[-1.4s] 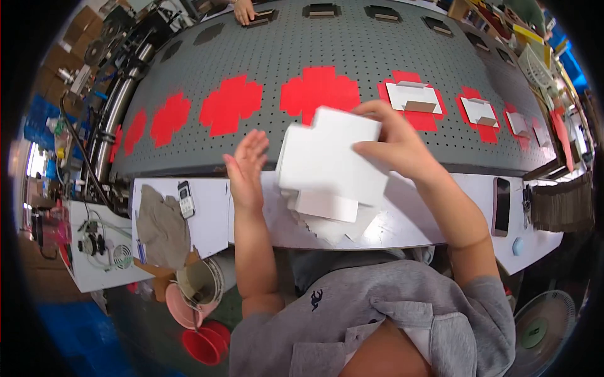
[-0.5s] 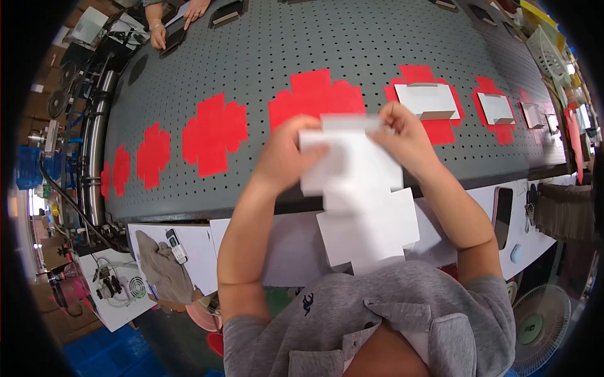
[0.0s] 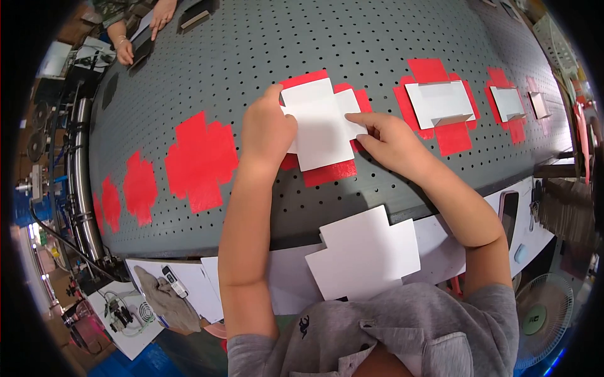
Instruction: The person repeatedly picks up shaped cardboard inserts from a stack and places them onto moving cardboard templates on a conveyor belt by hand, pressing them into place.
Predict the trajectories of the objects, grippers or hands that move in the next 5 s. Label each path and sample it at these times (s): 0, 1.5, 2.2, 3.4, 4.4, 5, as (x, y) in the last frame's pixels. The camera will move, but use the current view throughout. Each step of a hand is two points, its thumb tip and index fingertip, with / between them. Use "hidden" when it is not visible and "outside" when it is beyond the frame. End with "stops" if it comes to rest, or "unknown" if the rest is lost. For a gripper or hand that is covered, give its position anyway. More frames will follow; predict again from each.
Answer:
white cardboard insert: (319, 123) (361, 122) (425, 114) stops
white cardboard insert: hidden hidden (261, 152) (298, 136) (357, 127) (357, 127)
white cardboard insert: hidden hidden hidden hidden (237, 169) (229, 157)
left hand: (282, 117)/(278, 90) (339, 139)/(332, 122) (244, 144)/(240, 131) (266, 127)/(267, 111) (225, 156)/(220, 144) (208, 150)/(212, 129)
right hand: (362, 140)/(351, 119) (384, 186)/(377, 172) (306, 155)/(302, 144) (336, 144)/(329, 131) (279, 156)/(278, 148) (273, 161)/(264, 150)

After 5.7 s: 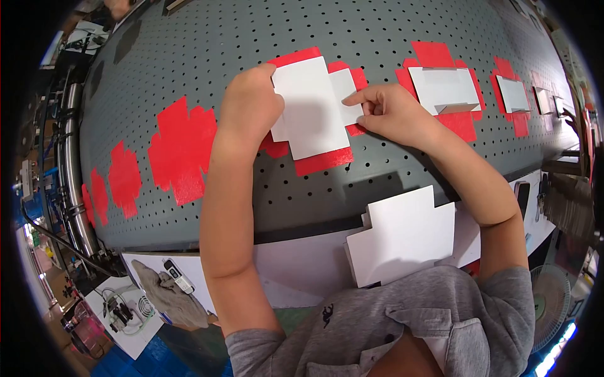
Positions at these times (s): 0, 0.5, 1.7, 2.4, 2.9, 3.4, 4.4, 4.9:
white cardboard insert: (312, 107) (340, 111) (382, 103) stops
white cardboard insert: hidden hidden (232, 129) (267, 120) (285, 118) (304, 110) (496, 107) (496, 107)
white cardboard insert: hidden hidden hidden hidden hidden hidden (199, 148) (213, 141)
left hand: (268, 96)/(271, 73) (310, 135)/(305, 111) (187, 135)/(185, 117) (218, 119)/(217, 95) (239, 114)/(238, 95) (267, 143)/(263, 116) (175, 147)/(174, 122) (186, 140)/(187, 115)
right hand: (365, 120)/(350, 105) (430, 183)/(410, 163) (256, 147)/(250, 134) (297, 132)/(288, 120) (317, 130)/(308, 116) (313, 191)/(293, 165) (234, 153)/(227, 140) (248, 147)/(241, 134)

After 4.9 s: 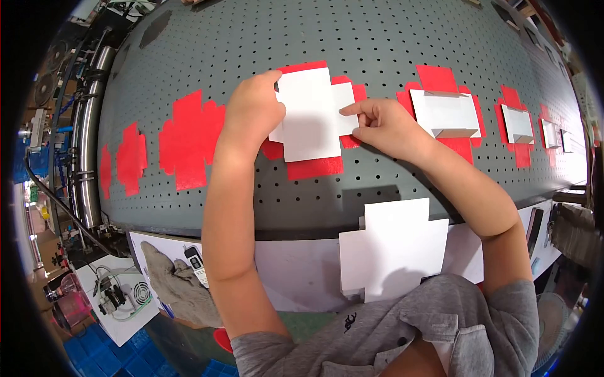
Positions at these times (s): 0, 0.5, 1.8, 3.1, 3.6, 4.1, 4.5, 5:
stack of white cardboard inserts: (394, 251) (394, 251) (394, 251) (394, 251) (394, 251) (394, 251) (394, 251) (224, 245)
white cardboard insert: (311, 114) (328, 115) (514, 112) stops
left hand: (270, 103)/(275, 73) (286, 105)/(290, 82) unknown
right hand: (358, 133)/(346, 115) (373, 135)/(360, 116) unknown

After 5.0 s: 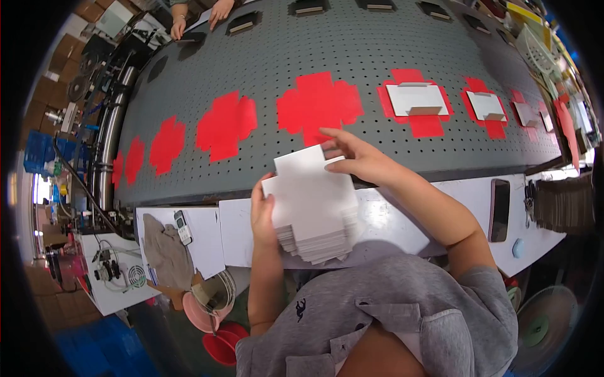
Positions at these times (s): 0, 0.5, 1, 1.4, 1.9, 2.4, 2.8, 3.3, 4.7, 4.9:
stack of white cardboard inserts: (311, 203) (308, 223) stops
white cardboard insert: hidden hidden hidden (330, 104) (334, 106) (343, 109) (353, 109) (379, 108) stops
white cardboard insert: hidden hidden hidden hidden hidden hidden hidden (290, 172) (298, 122) (302, 119)
left hand: (266, 192)/(271, 173) (295, 160)/(298, 137) (266, 104)/(263, 93) (303, 95)/(304, 83) (308, 98)/(310, 83) (320, 100)/(320, 88) (335, 124)/(331, 110) (286, 146)/(298, 133) (279, 119)/(279, 108) (287, 127)/(284, 118)
right hand: (334, 167)/(322, 138) (377, 171)/(366, 156) (360, 157)/(357, 150) (358, 110)/(361, 91) (362, 112)/(362, 95) (371, 115)/(371, 98) (352, 142)/(349, 132) (319, 151)/(311, 143) (326, 129)/(322, 122) (329, 140)/(326, 133)

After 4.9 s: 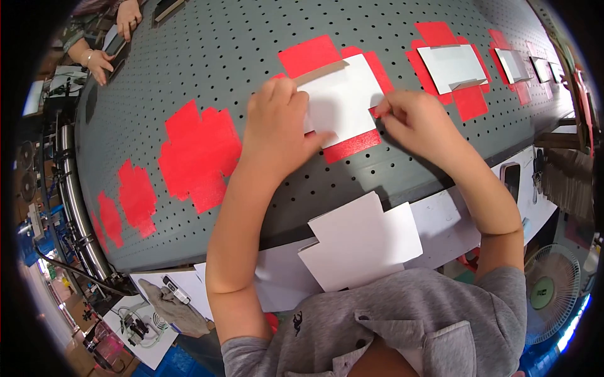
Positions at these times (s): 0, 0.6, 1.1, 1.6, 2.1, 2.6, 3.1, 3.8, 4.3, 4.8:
stack of white cardboard inserts: (359, 243) (359, 243) (359, 243) (359, 243) (359, 243) (309, 242) (239, 265) stops
white cardboard insert: (338, 100) (353, 101) stops
white cardboard insert: hidden (312, 208) (220, 145) (236, 139) (260, 138) (262, 135) (235, 153) stops
white cardboard insert: hidden hidden hidden hidden hidden hidden (240, 189) (215, 150) (228, 146) (238, 138)
left hand: (304, 113)/(295, 99) (291, 171)/(285, 158) (193, 143)/(191, 121) (207, 135)/(205, 111) (229, 136)/(227, 123) (245, 144)/(239, 130) (175, 215)/(173, 194) (166, 172)/(164, 151) (179, 165)/(176, 148) (208, 184)/(198, 166)
right hand: (388, 129)/(376, 113) (342, 157)/(338, 149) (269, 143)/(260, 131) (284, 139)/(273, 126) (323, 142)/(313, 133) (313, 240)/(305, 195) (213, 188)/(210, 181) (222, 170)/(217, 162) (237, 165)/(230, 157) (212, 331)/(187, 323)

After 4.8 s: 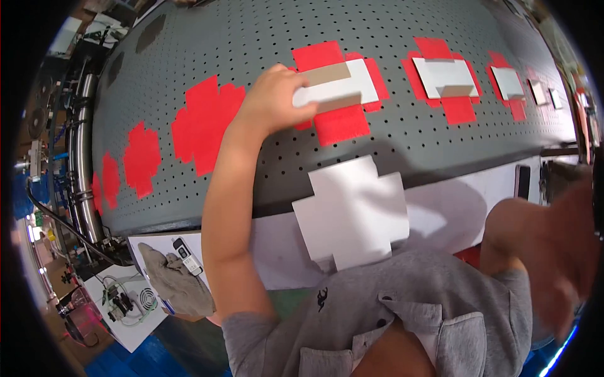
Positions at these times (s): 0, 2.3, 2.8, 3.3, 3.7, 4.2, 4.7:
stack of white cardboard inserts: (351, 213) (351, 213) (351, 213) (269, 239) (286, 240) (370, 232) (351, 242)
white cardboard insert: (334, 87) (405, 72) stops

